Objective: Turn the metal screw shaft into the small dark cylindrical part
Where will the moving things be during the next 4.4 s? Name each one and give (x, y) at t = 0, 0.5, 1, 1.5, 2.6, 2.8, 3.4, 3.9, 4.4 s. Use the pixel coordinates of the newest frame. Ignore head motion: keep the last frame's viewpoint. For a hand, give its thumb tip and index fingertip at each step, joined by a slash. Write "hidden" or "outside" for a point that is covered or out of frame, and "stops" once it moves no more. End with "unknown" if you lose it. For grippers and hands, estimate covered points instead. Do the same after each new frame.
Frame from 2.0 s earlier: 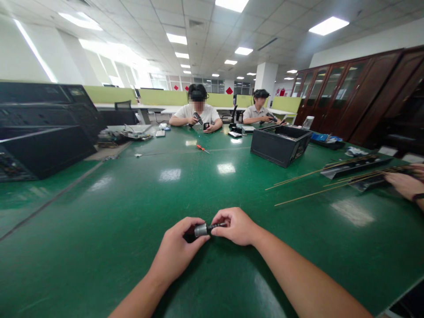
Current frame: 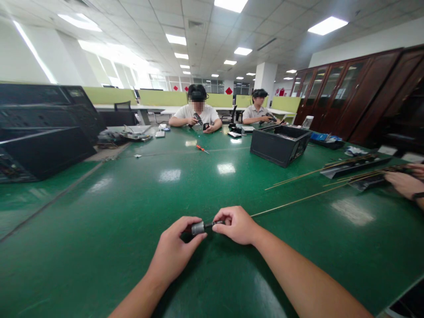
right hand: (214, 230)/(214, 227) (215, 228)/(215, 225) (215, 228)/(215, 225) (217, 227)/(216, 224) (219, 225)/(220, 222) stops

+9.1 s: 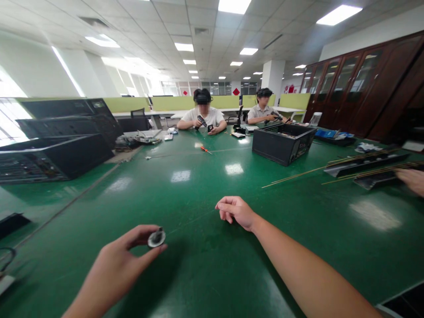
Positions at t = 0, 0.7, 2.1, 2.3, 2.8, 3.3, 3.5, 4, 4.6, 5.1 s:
small dark and silver cylindrical part: (156, 238) (205, 223) (205, 220) stops
metal screw shaft: (159, 234) (219, 218) stops
left hand: (175, 240)/(171, 228) (209, 226)/(210, 219) (209, 224)/(210, 215) stops
right hand: (217, 208)/(216, 210) (217, 225)/(212, 214) (214, 222)/(212, 220) stops

